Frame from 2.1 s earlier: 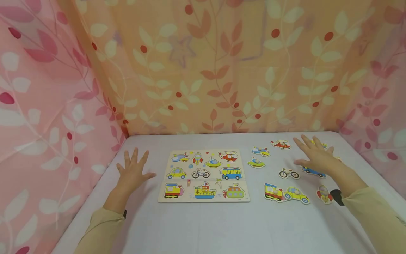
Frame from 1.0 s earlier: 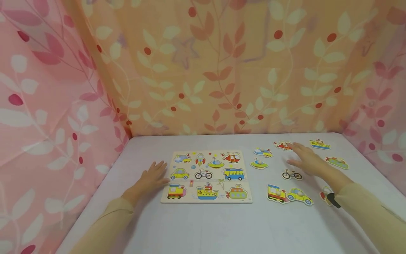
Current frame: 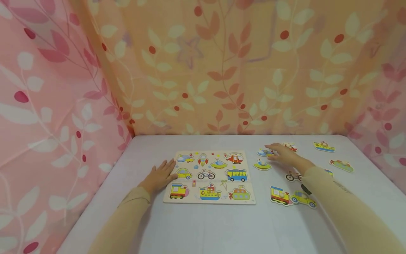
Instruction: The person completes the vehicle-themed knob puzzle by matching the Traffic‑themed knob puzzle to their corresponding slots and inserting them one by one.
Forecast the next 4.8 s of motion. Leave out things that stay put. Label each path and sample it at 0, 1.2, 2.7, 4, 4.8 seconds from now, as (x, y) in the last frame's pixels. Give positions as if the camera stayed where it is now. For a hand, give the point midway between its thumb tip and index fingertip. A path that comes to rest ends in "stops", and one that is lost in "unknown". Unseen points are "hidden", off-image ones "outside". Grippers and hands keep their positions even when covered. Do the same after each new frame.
blue and yellow airplane puzzle piece: (265, 153) (265, 153) (265, 154) (229, 162) (214, 162)
left hand: (175, 170) (174, 171) (174, 173) (171, 191) (172, 191)
right hand: (267, 153) (266, 154) (265, 152) (228, 159) (211, 159)

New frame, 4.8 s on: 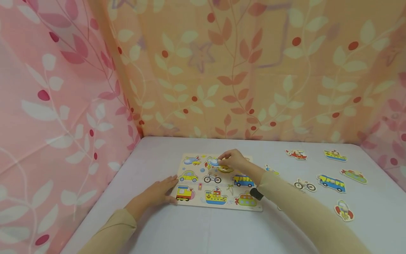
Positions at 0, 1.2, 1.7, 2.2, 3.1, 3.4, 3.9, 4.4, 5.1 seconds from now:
blue and yellow airplane puzzle piece: (220, 165) (203, 163) (200, 162) (195, 161) stops
right hand: (217, 162) (201, 160) (198, 158) (193, 158) (190, 159) (190, 160) (194, 157) (206, 153) (228, 155)

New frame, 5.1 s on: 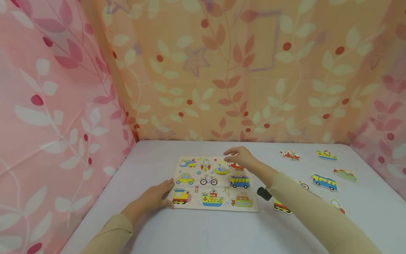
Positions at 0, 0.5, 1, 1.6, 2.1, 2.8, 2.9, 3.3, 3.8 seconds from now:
right hand: (224, 157) (238, 159) (251, 161) (267, 165) (285, 169) (312, 178) (314, 179) (328, 188) (337, 201)

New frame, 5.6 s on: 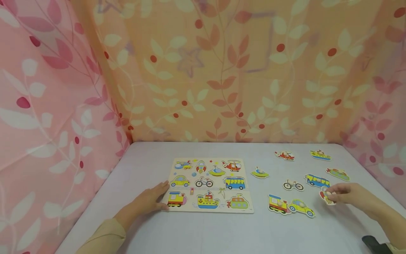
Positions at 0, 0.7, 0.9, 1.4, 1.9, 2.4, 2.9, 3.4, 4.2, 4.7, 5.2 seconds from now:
red-finned rocket puzzle piece: (328, 195) (306, 188) (301, 188) (291, 185) (281, 183) (267, 179) (255, 175) (241, 168) (218, 166) (207, 166) (201, 168)
right hand: (328, 196) (306, 189) (301, 188) (291, 185) (280, 184) (265, 181) (254, 176) (239, 169) (217, 163) (207, 165) (201, 168)

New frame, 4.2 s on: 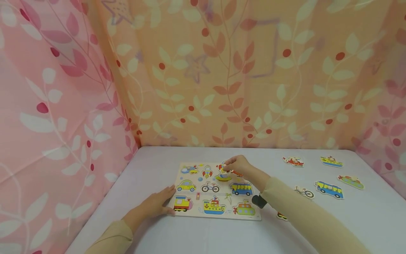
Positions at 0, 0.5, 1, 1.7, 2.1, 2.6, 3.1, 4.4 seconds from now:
red-finned rocket puzzle piece: (224, 170) (213, 170) (207, 172) stops
right hand: (223, 168) (213, 170) (207, 172) (206, 174) (214, 168) (234, 162) (254, 164) (271, 174)

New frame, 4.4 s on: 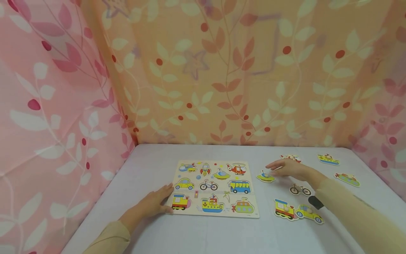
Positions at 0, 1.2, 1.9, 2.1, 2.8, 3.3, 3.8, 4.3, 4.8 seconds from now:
yellow flying saucer puzzle piece: (266, 177) (266, 177) (264, 174) (259, 172) (247, 173) (241, 173) (233, 175) (226, 176) (222, 176)
right hand: (269, 172) (267, 178) (264, 175) (259, 173) (247, 173) (240, 173) (233, 174) (227, 174) (222, 175)

